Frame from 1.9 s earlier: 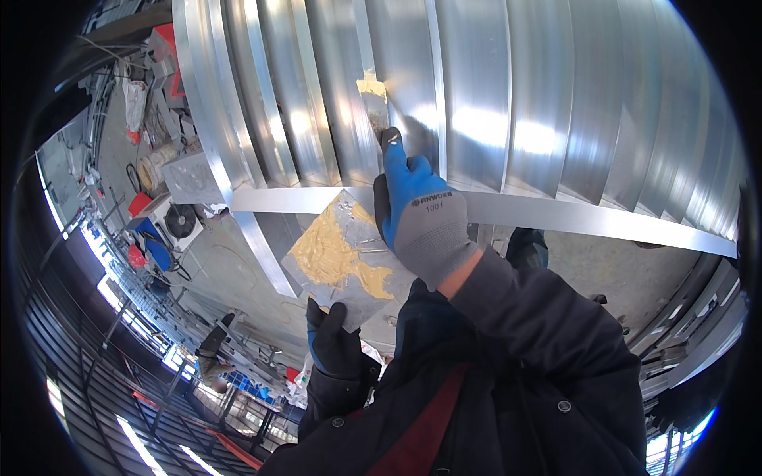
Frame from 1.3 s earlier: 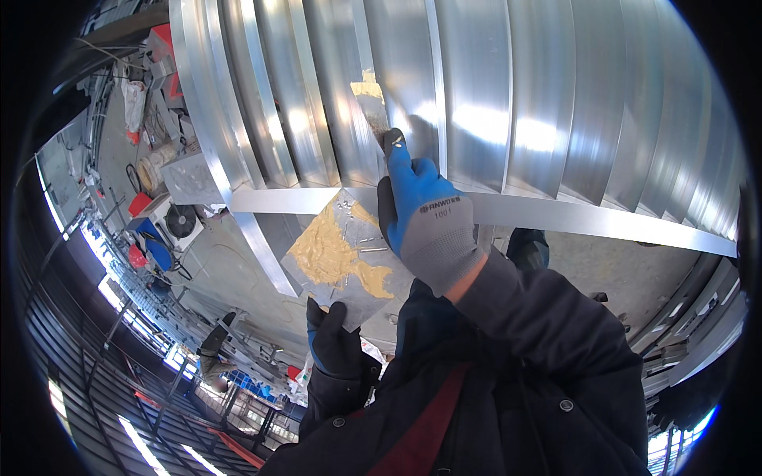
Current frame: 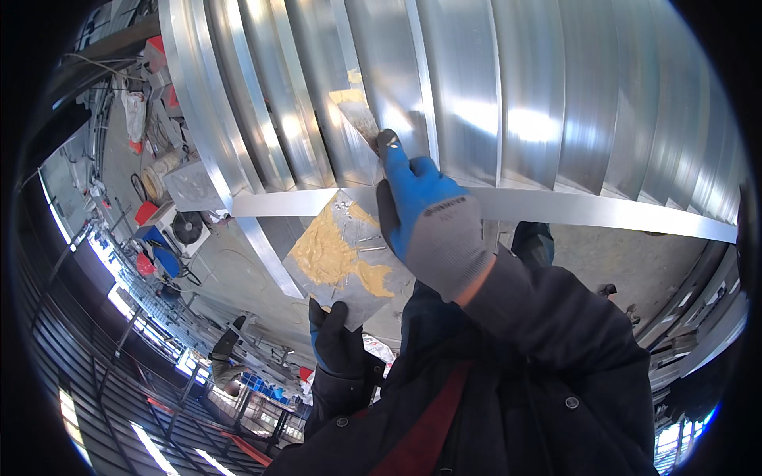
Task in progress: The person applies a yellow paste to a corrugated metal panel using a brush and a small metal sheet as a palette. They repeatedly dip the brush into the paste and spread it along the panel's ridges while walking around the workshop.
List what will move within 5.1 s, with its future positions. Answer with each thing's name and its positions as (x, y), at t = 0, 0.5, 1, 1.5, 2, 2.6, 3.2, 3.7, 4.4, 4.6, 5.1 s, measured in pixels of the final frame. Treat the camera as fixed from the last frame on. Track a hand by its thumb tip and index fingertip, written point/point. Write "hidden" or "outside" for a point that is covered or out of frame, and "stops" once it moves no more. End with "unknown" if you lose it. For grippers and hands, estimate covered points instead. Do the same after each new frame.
putty knife with yellow paste: (377, 145) (405, 159) (378, 115) (376, 130) (366, 130) (366, 140) (382, 147) (366, 133) (396, 123) (404, 131) (495, 246)
right hand: (389, 191)/(389, 136) (414, 207)/(422, 149) (385, 165)/(392, 114) (378, 172)/(393, 124) (368, 176)/(384, 129) (373, 183)/(381, 133) (392, 192)/(398, 138) (371, 179)/(385, 127) (394, 153)/(391, 135) (407, 166)/(401, 153) (496, 268)/(489, 235)

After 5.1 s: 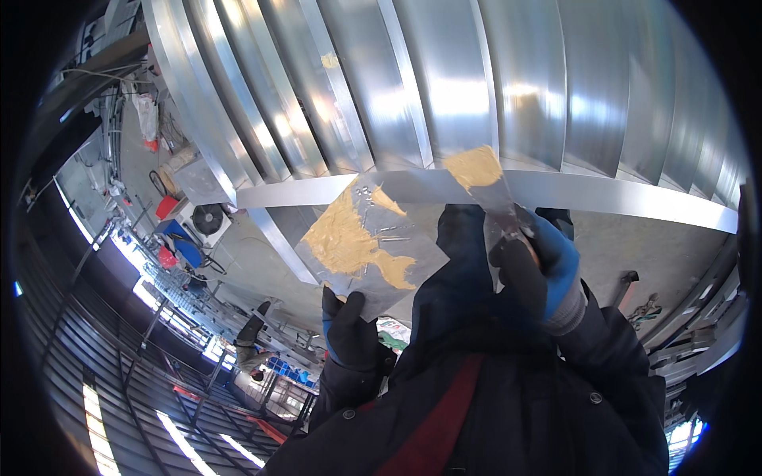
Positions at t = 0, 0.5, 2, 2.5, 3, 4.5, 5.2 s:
putty knife with yellow paste: (506, 221) (574, 270) (517, 457) hidden hidden (602, 433) (370, 446)
square metal palette with yellow paste: (369, 245) (417, 265) (325, 337) (535, 420) (639, 455) (509, 393) (376, 371)
left hand: (355, 298)/(337, 265) (401, 321)/(380, 279) (317, 384)/(301, 341) (487, 460)/(480, 431) outside (509, 419)/(493, 404) (406, 385)/(386, 391)
right hand: (508, 245)/(500, 210) (570, 295)/(561, 264) outside/(515, 450) unknown

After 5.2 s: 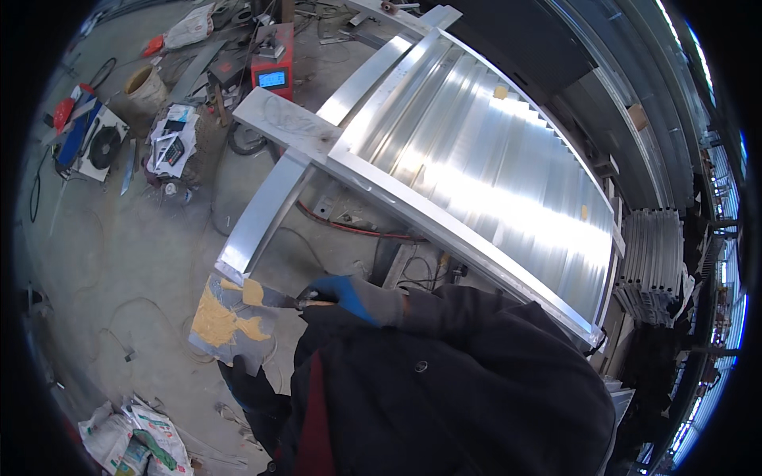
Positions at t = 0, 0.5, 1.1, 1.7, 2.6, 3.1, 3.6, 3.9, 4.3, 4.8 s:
putty knife with yellow paste: (289, 302) (206, 312) (168, 372) (178, 360) (198, 364) (223, 353) (227, 343) (232, 340) (247, 343) (270, 361)
square metal palette with yellow paste: (236, 321) (193, 345) (177, 370) (167, 383) (192, 385) (219, 371) (227, 362) (235, 356) (252, 357) (276, 374)
left hand: (252, 363)/(232, 353) (223, 378)/(199, 373) (196, 405)/(182, 400) (187, 398)/(178, 397) (209, 388)/(201, 392) (232, 371)/(224, 376) (241, 355)/(236, 361) (245, 351)/(241, 357) (260, 352)/(257, 359) (284, 368)/(281, 375)
right hand: (309, 312)/(311, 307) (221, 315)/(222, 314) (181, 381)/(181, 378) (176, 356)/(192, 357) (198, 361)/(205, 361) (223, 350)/(226, 350) (228, 340)/(228, 341) (231, 337)/(233, 337) (246, 342)/(249, 341) (270, 358)/(270, 358)

